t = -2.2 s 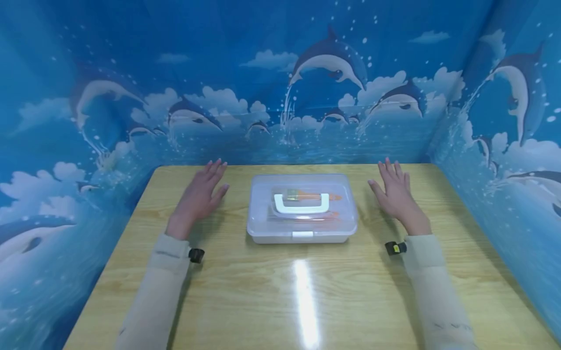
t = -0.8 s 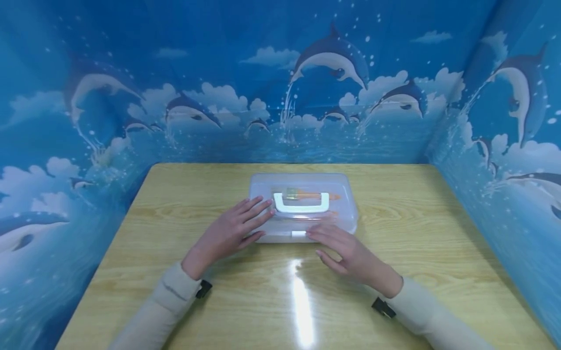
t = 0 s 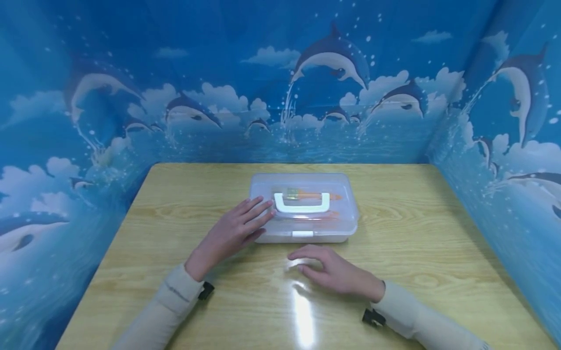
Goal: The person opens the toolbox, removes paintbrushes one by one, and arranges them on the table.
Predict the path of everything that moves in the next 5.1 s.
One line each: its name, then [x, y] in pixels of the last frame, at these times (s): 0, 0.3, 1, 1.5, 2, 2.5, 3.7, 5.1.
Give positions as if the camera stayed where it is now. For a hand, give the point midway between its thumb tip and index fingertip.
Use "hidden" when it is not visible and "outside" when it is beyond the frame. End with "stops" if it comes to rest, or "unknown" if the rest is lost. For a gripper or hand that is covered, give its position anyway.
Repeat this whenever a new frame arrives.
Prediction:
right hand: [293, 264] [294, 261] [298, 252] [303, 251] [306, 246] [305, 241] [305, 239] [306, 249]

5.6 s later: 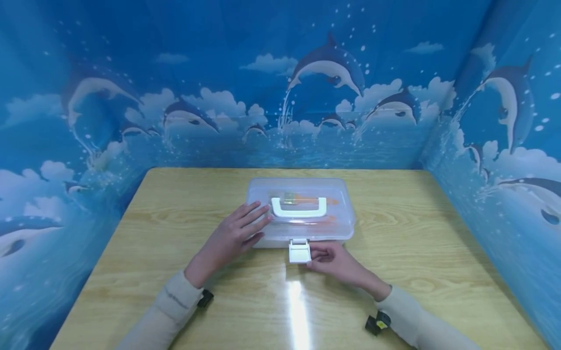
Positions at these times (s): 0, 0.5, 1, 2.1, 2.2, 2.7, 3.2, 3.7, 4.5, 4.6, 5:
right hand: [304, 257] [303, 262] [305, 259] [320, 241] [324, 237] [333, 225] stops

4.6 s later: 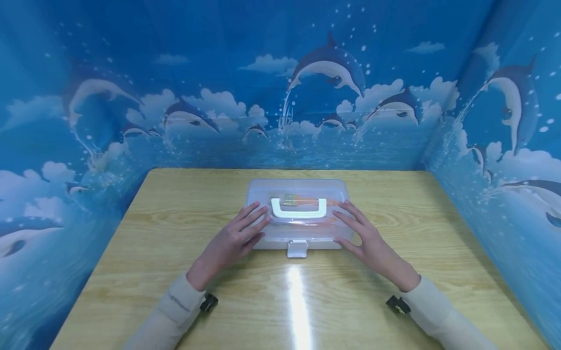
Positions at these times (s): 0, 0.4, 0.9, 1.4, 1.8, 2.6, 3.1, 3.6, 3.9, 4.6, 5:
translucent plastic toolbox with white base: [299, 214] [299, 213] [299, 213] [297, 213] [298, 213] [299, 211] [298, 210] [298, 207] [299, 205] [298, 203] [298, 201]
left hand: [265, 228] [265, 225] [266, 221] [265, 221] [259, 229] [249, 241] [241, 249] [241, 255] [243, 255] [245, 253] unknown
right hand: [335, 227] [336, 227] [337, 223] [339, 220] [340, 212] [343, 193] [344, 182] [343, 172] [343, 169] [341, 163] [340, 151]

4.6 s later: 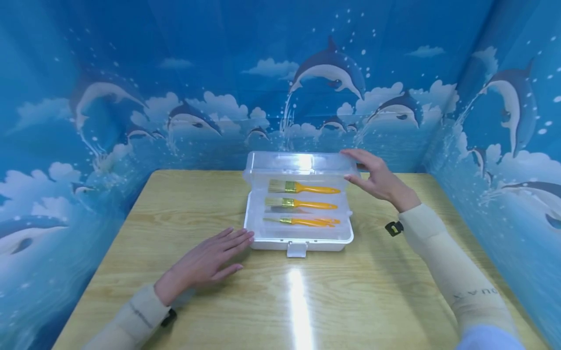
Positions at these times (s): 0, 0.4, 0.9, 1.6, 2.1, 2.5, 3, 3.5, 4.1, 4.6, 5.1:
right hand: [342, 164] [340, 152] [340, 146] [337, 138] [337, 136] [336, 139] [336, 141] [336, 147] [334, 149] [334, 155] [331, 160]

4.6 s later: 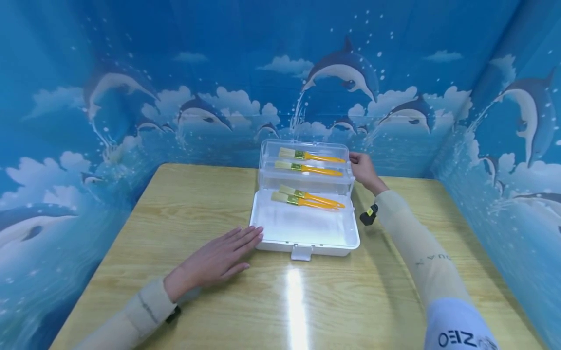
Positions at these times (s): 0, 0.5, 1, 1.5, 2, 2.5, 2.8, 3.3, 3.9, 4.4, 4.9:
right hand: [343, 156] [340, 161] [338, 168] [339, 170] [348, 181] [359, 197] [355, 194] [330, 195] [312, 195] stops

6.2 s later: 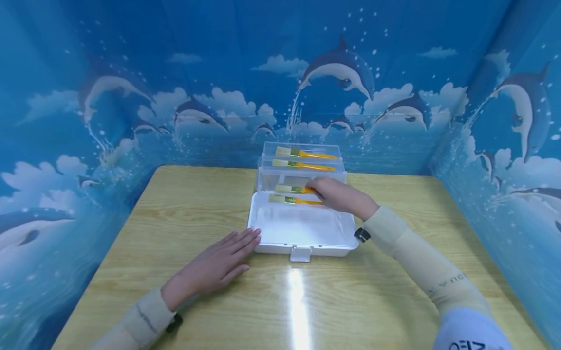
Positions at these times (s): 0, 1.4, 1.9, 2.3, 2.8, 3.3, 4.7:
orange-handled paintbrush: [307, 191] [317, 190] [326, 187] [336, 186] [345, 186] [355, 188] [367, 195]
right hand: [306, 194] [318, 194] [329, 192] [339, 190] [349, 190] [357, 192] [368, 199]

